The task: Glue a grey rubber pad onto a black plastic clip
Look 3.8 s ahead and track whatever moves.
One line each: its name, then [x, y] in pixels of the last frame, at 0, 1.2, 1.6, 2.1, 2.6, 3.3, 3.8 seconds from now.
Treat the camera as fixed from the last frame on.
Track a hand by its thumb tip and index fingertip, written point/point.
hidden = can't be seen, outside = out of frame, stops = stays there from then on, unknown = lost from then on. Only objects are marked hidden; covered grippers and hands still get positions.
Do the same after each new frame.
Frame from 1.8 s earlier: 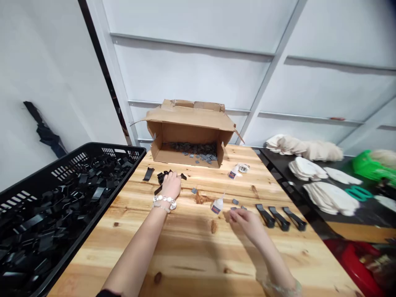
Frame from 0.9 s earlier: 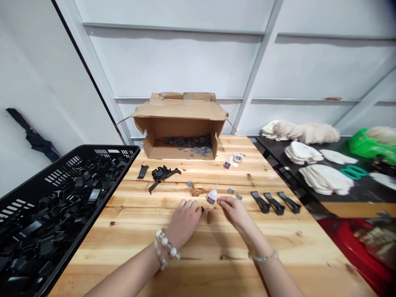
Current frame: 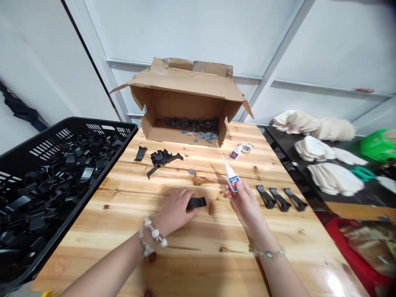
white glue bottle: [233, 179] [245, 190] [245, 191] [245, 190] stops
right hand: [235, 183]/[231, 183] [245, 183]/[247, 186] [244, 183]/[246, 186] [246, 184]/[247, 186] [245, 184]/[247, 186] [249, 184]/[250, 186] [248, 184]/[250, 187]

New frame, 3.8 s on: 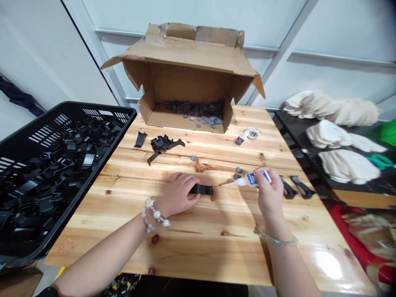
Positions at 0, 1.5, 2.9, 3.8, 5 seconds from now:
black plastic clip: [201, 190] [193, 180] [199, 199] [205, 199] [205, 202]
white glue bottle: [254, 178] [218, 164] stops
grey rubber pad: [194, 158] [194, 158] [205, 181] [210, 196] [208, 194]
left hand: [198, 193]/[199, 188] [190, 183]/[190, 181] [201, 203]/[197, 196] [200, 200]/[203, 200] [200, 196]/[203, 196]
right hand: [254, 171]/[256, 174] [214, 168]/[219, 165] [206, 182]/[208, 182] [212, 195]/[214, 192] [212, 196]/[213, 189]

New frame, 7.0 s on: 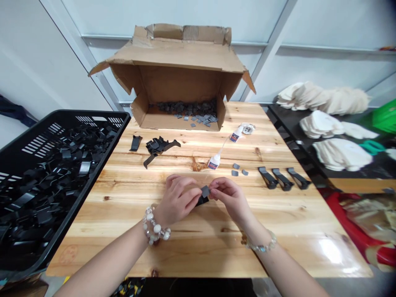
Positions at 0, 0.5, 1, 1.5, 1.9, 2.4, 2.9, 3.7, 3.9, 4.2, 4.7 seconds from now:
grey rubber pad: [205, 191] [204, 193] [206, 198] [204, 197] [211, 190] [205, 198] stops
left hand: [196, 193]/[200, 193] [196, 192]/[198, 191] [199, 199]/[204, 203] [198, 196]/[202, 194] [200, 207]/[198, 198] [199, 204]/[199, 198] [198, 204]/[199, 197] [199, 205]/[199, 198] [199, 205]/[201, 195] [204, 205]/[206, 200] [203, 205]/[206, 201]
right hand: [211, 191]/[212, 185] [209, 196]/[204, 189] [211, 198]/[205, 194] [208, 198]/[200, 195] [211, 189]/[211, 188] [205, 195]/[207, 196] [205, 195]/[209, 196] [205, 195]/[207, 194] [209, 189]/[209, 190] stops

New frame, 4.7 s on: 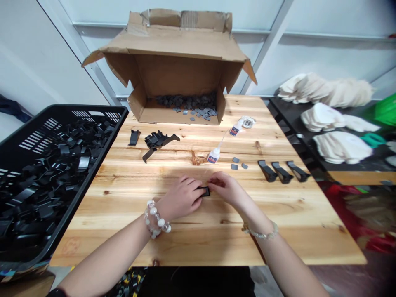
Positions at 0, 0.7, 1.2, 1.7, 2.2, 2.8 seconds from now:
black plastic clip: [203, 191] [204, 191] [203, 190] [200, 193] [201, 192] [255, 175]
grey rubber pad: [206, 191] [207, 190] [207, 189] [205, 190] [205, 186] [252, 168]
left hand: [202, 198]/[206, 194] [203, 198]/[206, 192] [202, 197]/[206, 193] [206, 198]/[209, 185] [180, 160]/[200, 167] [202, 186]/[205, 184]
right hand: [209, 185]/[208, 182] [208, 193]/[204, 189] [208, 193]/[203, 188] [210, 191]/[203, 186] [195, 202]/[196, 195] [259, 179]/[254, 174]

